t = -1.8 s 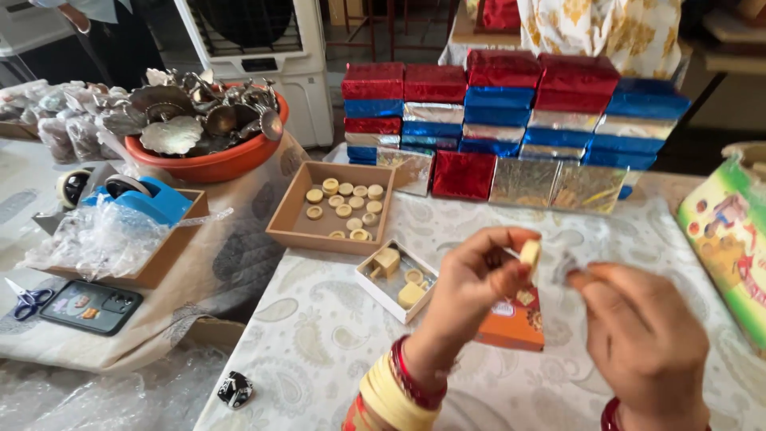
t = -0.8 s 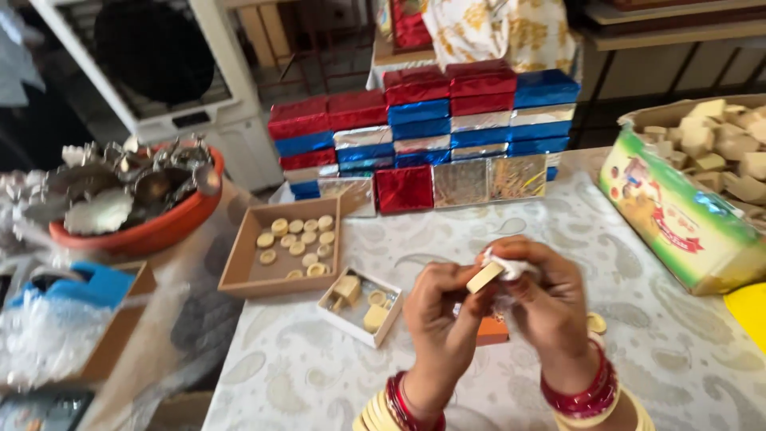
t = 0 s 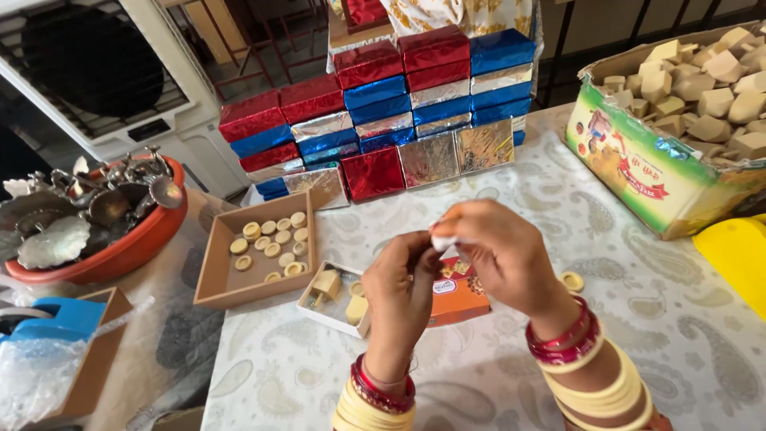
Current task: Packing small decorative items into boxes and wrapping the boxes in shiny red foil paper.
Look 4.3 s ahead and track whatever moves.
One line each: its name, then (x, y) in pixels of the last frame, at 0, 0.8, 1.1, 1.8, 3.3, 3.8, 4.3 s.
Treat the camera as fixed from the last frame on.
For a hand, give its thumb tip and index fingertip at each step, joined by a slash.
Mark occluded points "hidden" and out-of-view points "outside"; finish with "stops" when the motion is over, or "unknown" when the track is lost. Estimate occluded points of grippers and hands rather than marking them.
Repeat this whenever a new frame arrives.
white wiping cloth: (444, 242) (433, 249) (424, 244) (430, 251) (432, 247) (532, 311) (547, 292)
round wooden disc: (440, 245) (427, 235) (423, 231) hidden (430, 251) (366, 295) hidden
left hand: (434, 246)/(432, 239) (431, 247)/(427, 236) (432, 236)/(434, 234) (434, 248)/(424, 234) (446, 271)/(437, 235) (386, 303)/(372, 275) (339, 331)/(336, 322)
right hand: (457, 235)/(441, 228) (452, 241)/(434, 232) (433, 241)/(423, 229) (447, 246)/(429, 237) (443, 251)/(436, 249) (553, 304)/(531, 287) (558, 289)/(554, 276)

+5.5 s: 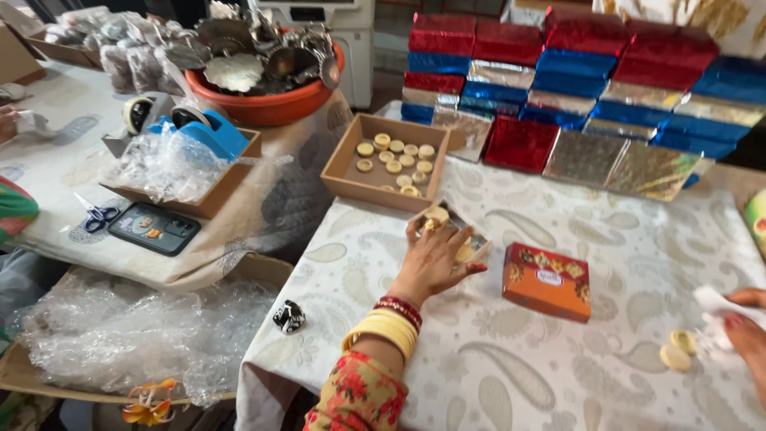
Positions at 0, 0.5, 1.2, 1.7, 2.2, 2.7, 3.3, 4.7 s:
white wiping cloth: (724, 318) (732, 362) (657, 326) (633, 348) (546, 298) (536, 303) (681, 242) (621, 242)
round wooden disc: (683, 342) (683, 342) (683, 342) hidden hidden hidden hidden (600, 256)
left hand: (484, 263)/(463, 232) (474, 253)/(458, 214) (533, 317)/(534, 302) (546, 337)/(547, 326) (531, 296)/(555, 296) (510, 295)/(524, 286) (633, 250)/(647, 207) (601, 222)/(607, 242)
right hand: (712, 310)/(711, 294) (727, 368)/(729, 352) (657, 333)/(649, 318) (628, 366)/(619, 332) (555, 310)/(549, 287) (541, 327)/(534, 304) (667, 258)/(693, 247) (627, 249)/(636, 249)

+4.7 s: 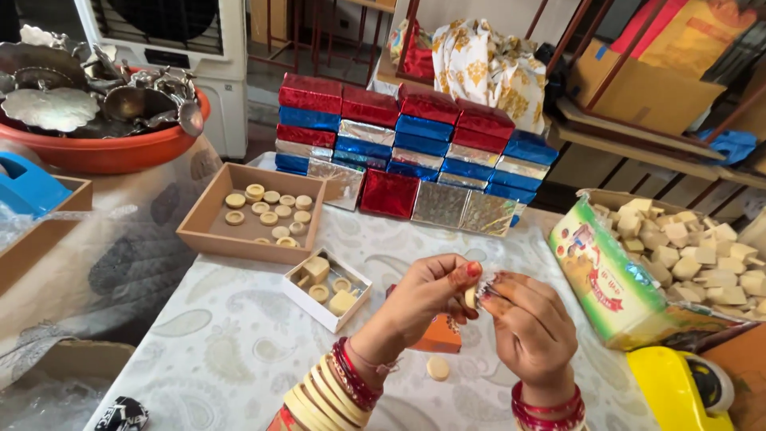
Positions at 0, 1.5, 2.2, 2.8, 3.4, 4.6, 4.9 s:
white wiping cloth: (486, 285) (532, 305) (496, 277) (502, 274) (499, 273) (537, 277) (519, 270)
round wooden disc: (472, 297) (493, 285) (471, 266) (473, 273) (473, 272) (392, 233) (347, 265)
left hand: (469, 268)/(475, 284) (489, 296)/(491, 275) (473, 279)/(463, 270) (480, 282)/(472, 275) (469, 277)/(467, 273) (385, 230)/(391, 217) (349, 259)/(348, 250)
right hand: (491, 290)/(497, 290) (515, 308)/(516, 300) (495, 274)/(489, 252) (501, 270)/(496, 255) (491, 265)/(489, 253) (545, 278)/(538, 254) (536, 261)/(525, 249)

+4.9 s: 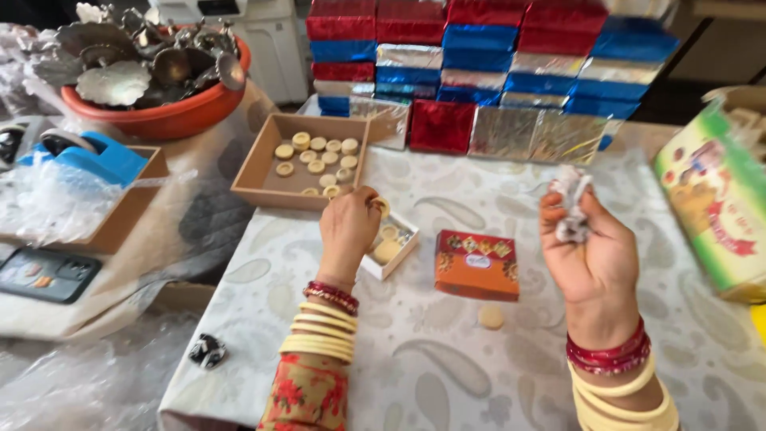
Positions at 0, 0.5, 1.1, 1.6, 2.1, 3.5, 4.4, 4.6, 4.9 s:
white wiping cloth: (571, 204) (592, 243) (599, 259) (609, 260) (594, 257) (621, 294) (595, 275) (593, 272) (579, 268)
left hand: (378, 202)/(376, 193) (364, 223)/(368, 220) (372, 232)/(379, 229) (357, 236)/(363, 229) (357, 240)/(374, 232) (363, 233)/(363, 227) (358, 242)/(366, 237) (356, 241)/(362, 241) (358, 231)/(361, 232)
right hand: (594, 191)/(580, 177) (616, 238)/(596, 224) (620, 255)/(607, 242) (625, 257)/(619, 252) (606, 257)/(602, 249) (635, 263)/(631, 277) (613, 271)/(605, 261) (610, 267)/(600, 258) (599, 264)/(582, 250)

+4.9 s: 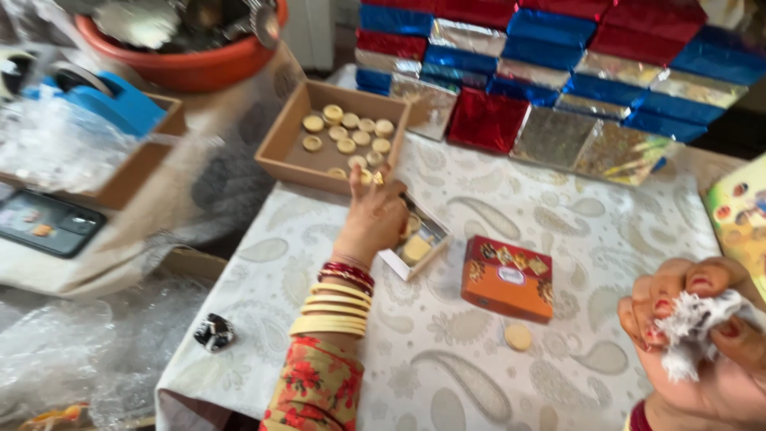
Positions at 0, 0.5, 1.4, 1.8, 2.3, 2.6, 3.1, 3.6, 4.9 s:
white wiping cloth: (694, 329) (698, 336) (504, 257) (538, 254) (635, 247) hidden hidden hidden hidden
orange and red printed box lid: (507, 278) (507, 278) (495, 269) (565, 246) (567, 285) (520, 189) (218, 146) (248, 149) (499, 290)
small white box base: (416, 242) (416, 242) (416, 242) (416, 242) (416, 242) (416, 242) (416, 242) (417, 242) (468, 325)
round wooden disc: hidden hidden hidden (395, 235) (395, 235) (395, 235) (395, 235) (418, 246) hidden
left hand: (397, 222)/(400, 224) (398, 236)/(408, 225) (463, 238)/(465, 207) (558, 273)/(549, 208) (556, 260)/(602, 253) (451, 175)/(481, 145) (121, 185)/(119, 148) (185, 197)/(93, 151) (479, 298)/(496, 229)
right hand: (728, 331)/(702, 308) (732, 349)/(702, 323) (498, 310)/(493, 242) (549, 289)/(573, 221) (610, 284)/(654, 214) (593, 309)/(573, 301) (539, 317)/(548, 294) (436, 289)/(445, 278) (544, 295)/(547, 270)

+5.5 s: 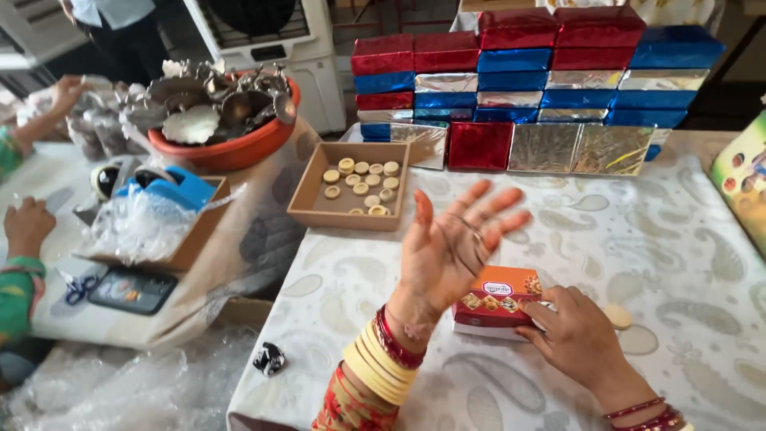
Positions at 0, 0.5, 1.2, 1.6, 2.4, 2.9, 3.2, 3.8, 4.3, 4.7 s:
white wiping cloth: hidden hidden (499, 272) (497, 271) (493, 270) (507, 273) (510, 327) (487, 329) (524, 300) (550, 279)
left hand: (436, 203)/(494, 190) (475, 353)/(491, 293) (495, 343)/(472, 265) (494, 343)/(467, 248) (484, 349)/(469, 264) (480, 345)/(466, 264) (477, 345)/(465, 266) (475, 342)/(463, 266) (488, 346)/(452, 249) (484, 340)/(466, 261)
right hand: (519, 334)/(520, 300) (530, 346)/(514, 304) (500, 276)/(500, 258) (534, 278)/(514, 267) (500, 272)/(492, 268) (514, 275)/(506, 267) (524, 327)/(504, 323) (512, 327)/(491, 321) (470, 272)/(461, 261) (552, 288)/(544, 276)

